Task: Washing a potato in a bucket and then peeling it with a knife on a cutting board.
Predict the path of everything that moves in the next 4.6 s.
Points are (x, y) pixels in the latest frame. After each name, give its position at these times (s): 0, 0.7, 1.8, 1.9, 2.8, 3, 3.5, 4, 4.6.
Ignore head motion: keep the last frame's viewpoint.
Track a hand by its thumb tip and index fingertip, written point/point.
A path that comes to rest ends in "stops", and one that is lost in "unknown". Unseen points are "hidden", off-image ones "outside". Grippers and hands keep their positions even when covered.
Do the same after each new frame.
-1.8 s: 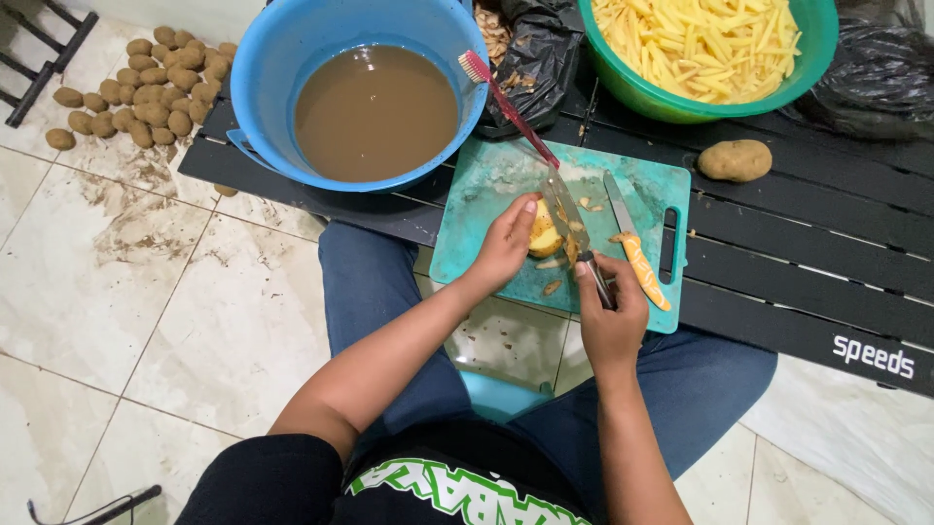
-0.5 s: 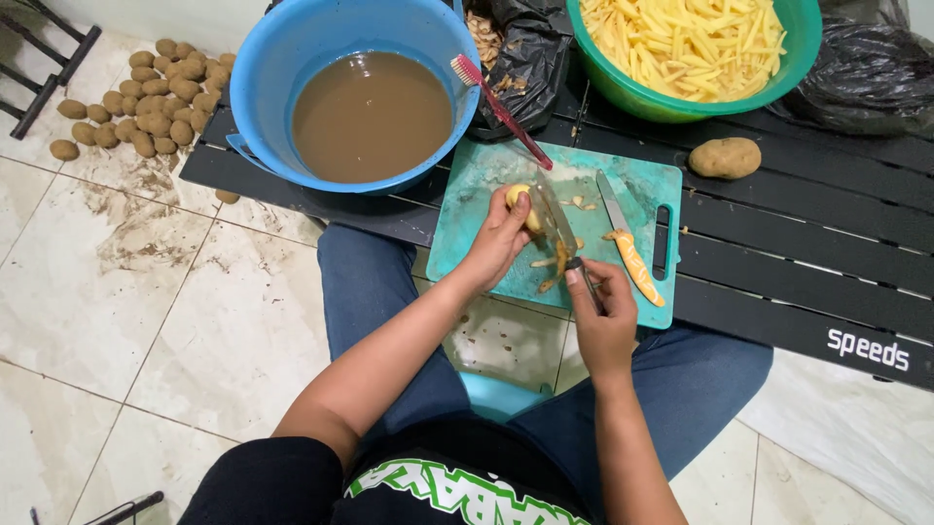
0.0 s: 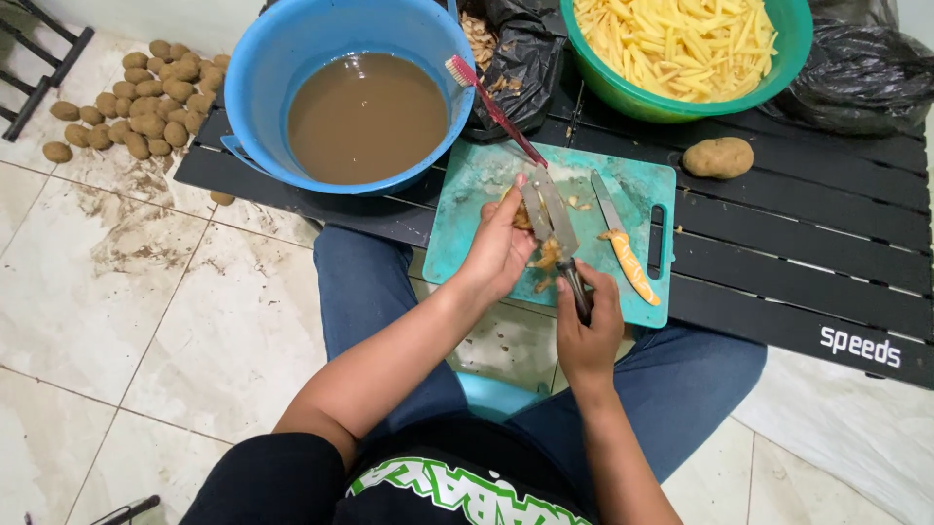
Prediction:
partly peeled potato: (521, 211) (527, 217) (532, 220) (545, 225) (520, 209) stops
black-handled peeler knife: (559, 244) (564, 238) (572, 247) (582, 238) (555, 253) (551, 254) (549, 253) (544, 240) (553, 247)
left hand: (521, 175)/(513, 197) (530, 173)/(518, 195) (529, 188)/(515, 202) (543, 197)/(527, 207) (510, 185)/(509, 196) stops
right hand: (572, 278)/(576, 263) (579, 270)/(582, 260) (579, 274)/(591, 270) (588, 266)/(597, 265) (564, 280)/(571, 273) (562, 280)/(570, 273) (562, 280)/(566, 274) (552, 270)/(558, 267) (560, 270)/(568, 263)

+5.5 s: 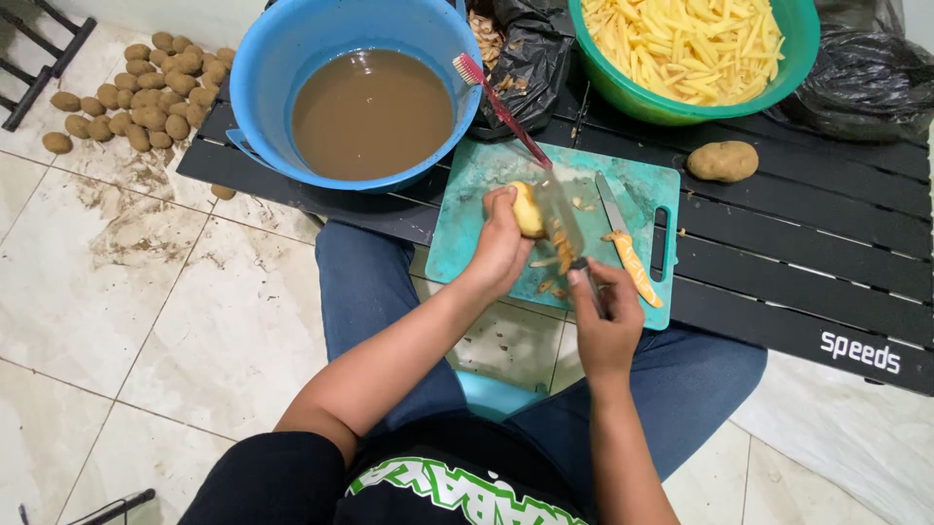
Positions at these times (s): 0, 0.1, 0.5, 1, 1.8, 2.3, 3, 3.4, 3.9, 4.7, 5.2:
black-handled peeler knife: (571, 245) (554, 255) (563, 246) (563, 251) (558, 253) (563, 253) (556, 254) (554, 252) (545, 239) (571, 223) (540, 245)
left hand: (509, 188)/(512, 191) (506, 191)/(515, 201) (512, 192)/(518, 195) (522, 185)/(519, 184) (511, 186)/(527, 173) (518, 196)/(536, 188) (508, 190)/(516, 188) (509, 193)/(528, 178) (503, 192)/(518, 166) (508, 192)/(524, 177) (493, 188)/(508, 176)
right hand: (574, 273)/(588, 269) (567, 284)/(571, 275) (567, 271)/(578, 271) (571, 278)/(584, 273) (560, 282)/(573, 273) (572, 277)/(582, 274) (564, 281)/(573, 277) (564, 277)/(569, 275) (550, 265)/(559, 264) (577, 243)/(588, 237) (548, 267)/(557, 265)

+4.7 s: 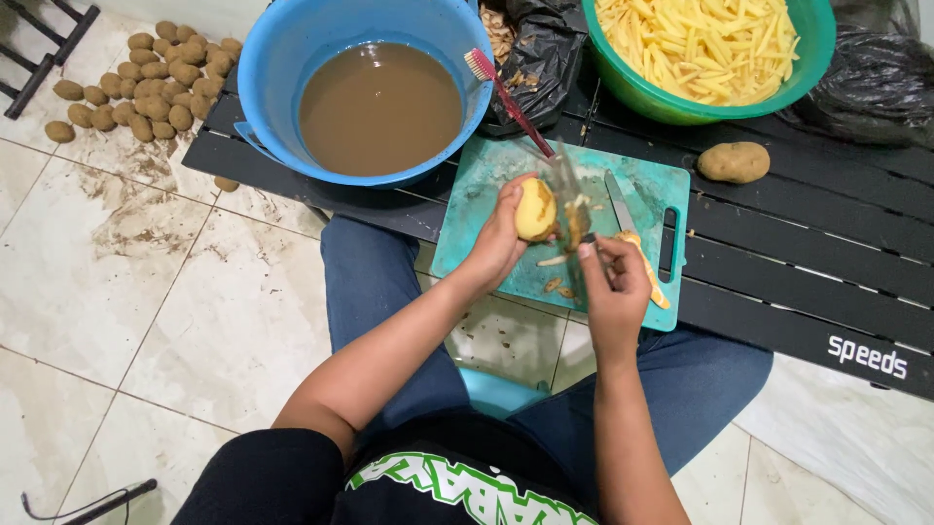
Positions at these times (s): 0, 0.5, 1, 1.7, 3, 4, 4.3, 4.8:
partly peeled potato: (536, 210) (528, 203) (528, 206) (530, 222) (534, 228) (533, 229) (548, 234) (531, 215)
black-handled peeler knife: (581, 222) (549, 244) (549, 243) (555, 235) (562, 238) (566, 249) (590, 225) (573, 251)
left hand: (517, 189)/(533, 174) (502, 185)/(517, 172) (503, 188)/(521, 177) (513, 193)/(522, 182) (516, 206)/(531, 193) (527, 194)/(538, 203) (535, 214)/(544, 222) (510, 194)/(524, 188)
right hand: (586, 242)/(598, 236) (556, 266)/(565, 264) (557, 263)/(565, 263) (560, 261)/(570, 259) (569, 260)/(579, 259) (573, 274)/(579, 269) (595, 246)/(603, 246) (578, 277)/(589, 272)

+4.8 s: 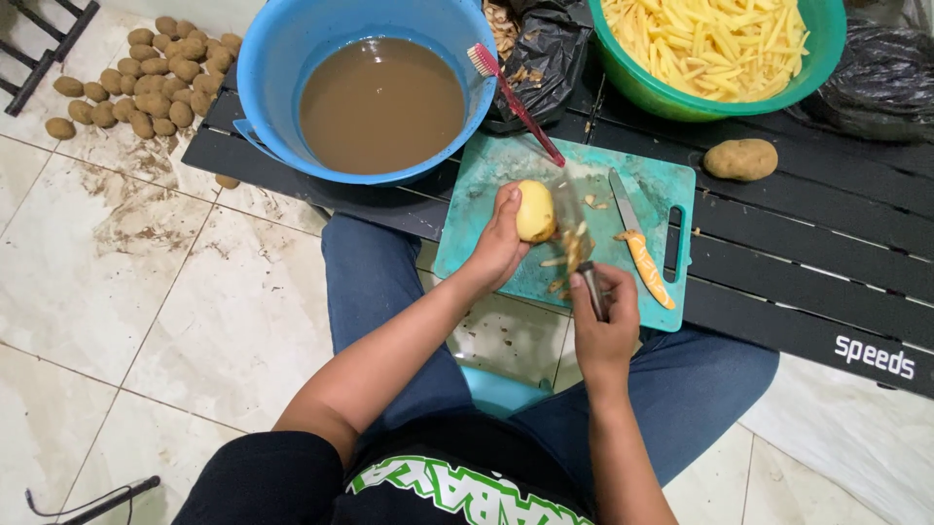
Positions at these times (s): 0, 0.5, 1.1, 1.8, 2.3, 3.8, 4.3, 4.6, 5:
black-handled peeler knife: (578, 248) (580, 243) (598, 243) (573, 257) (581, 247) (574, 250) (596, 249) (576, 254) (581, 251)
left hand: (513, 191)/(528, 185) (496, 189)/(507, 179) (501, 192)/(509, 179) (526, 181)/(528, 189) (528, 187)/(530, 182) (527, 188)/(520, 196) (529, 186)/(526, 192) stops
right hand: (582, 275)/(594, 269) (585, 273)/(596, 268) (603, 274)/(613, 268) (585, 284)/(589, 275) (594, 275)/(591, 271) (589, 276)/(587, 274) (605, 276)/(613, 275) (593, 281)/(596, 279) (594, 276)/(596, 277)

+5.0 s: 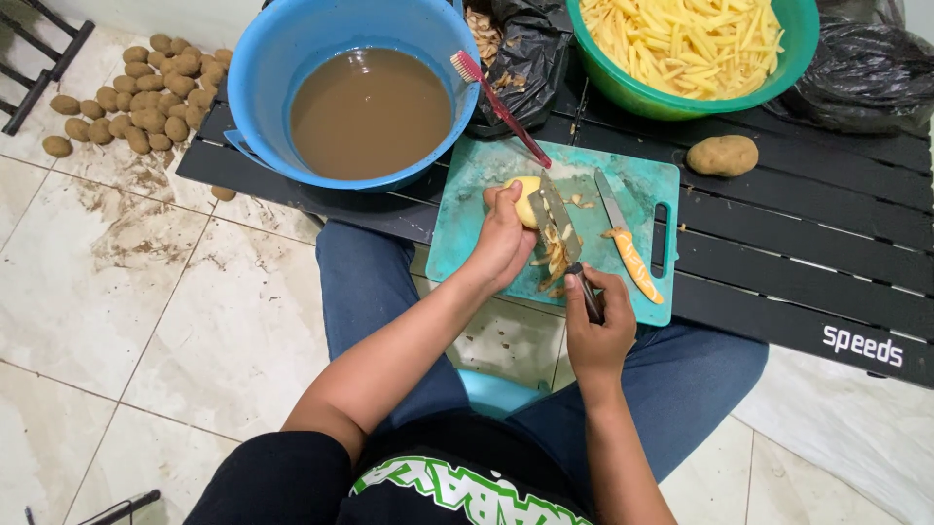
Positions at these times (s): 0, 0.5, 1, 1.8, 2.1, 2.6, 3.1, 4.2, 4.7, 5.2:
black-handled peeler knife: (566, 249) (572, 247) (589, 250) (565, 244) (565, 240) (573, 235) (552, 246) (538, 221) (544, 234) (568, 218)
left hand: (514, 183)/(513, 195) (517, 189)/(515, 196) (518, 189)/(521, 189) (512, 192)/(519, 185) (514, 197)/(522, 183) (507, 187)/(519, 172) (502, 190)/(512, 176) (494, 188)/(499, 171) (489, 194)/(498, 175) (506, 199)/(520, 184)
right hand: (579, 274)/(581, 274) (581, 270)/(586, 273) (596, 273)/(607, 271) (577, 270)/(577, 269) (577, 262)/(578, 263) (582, 258)/(589, 256) (565, 269)/(569, 269) (549, 243)/(553, 244) (556, 258)/(560, 258) (573, 241)/(584, 238)

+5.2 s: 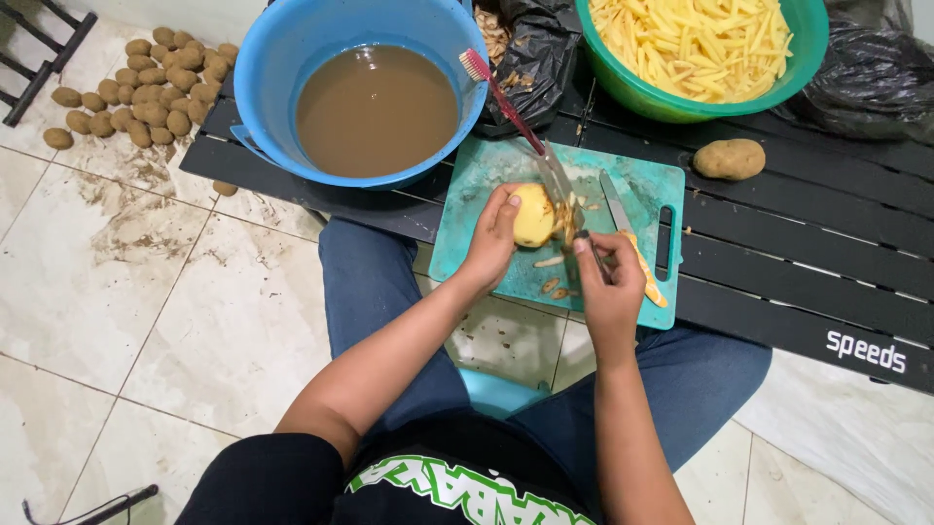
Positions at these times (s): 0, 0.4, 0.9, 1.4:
black-handled peeler knife: (575, 219) (558, 252) (585, 216) (561, 252)
right hand: (580, 242)/(590, 239) (566, 273)/(575, 273) (589, 238)/(602, 235) (567, 280)/(578, 274)

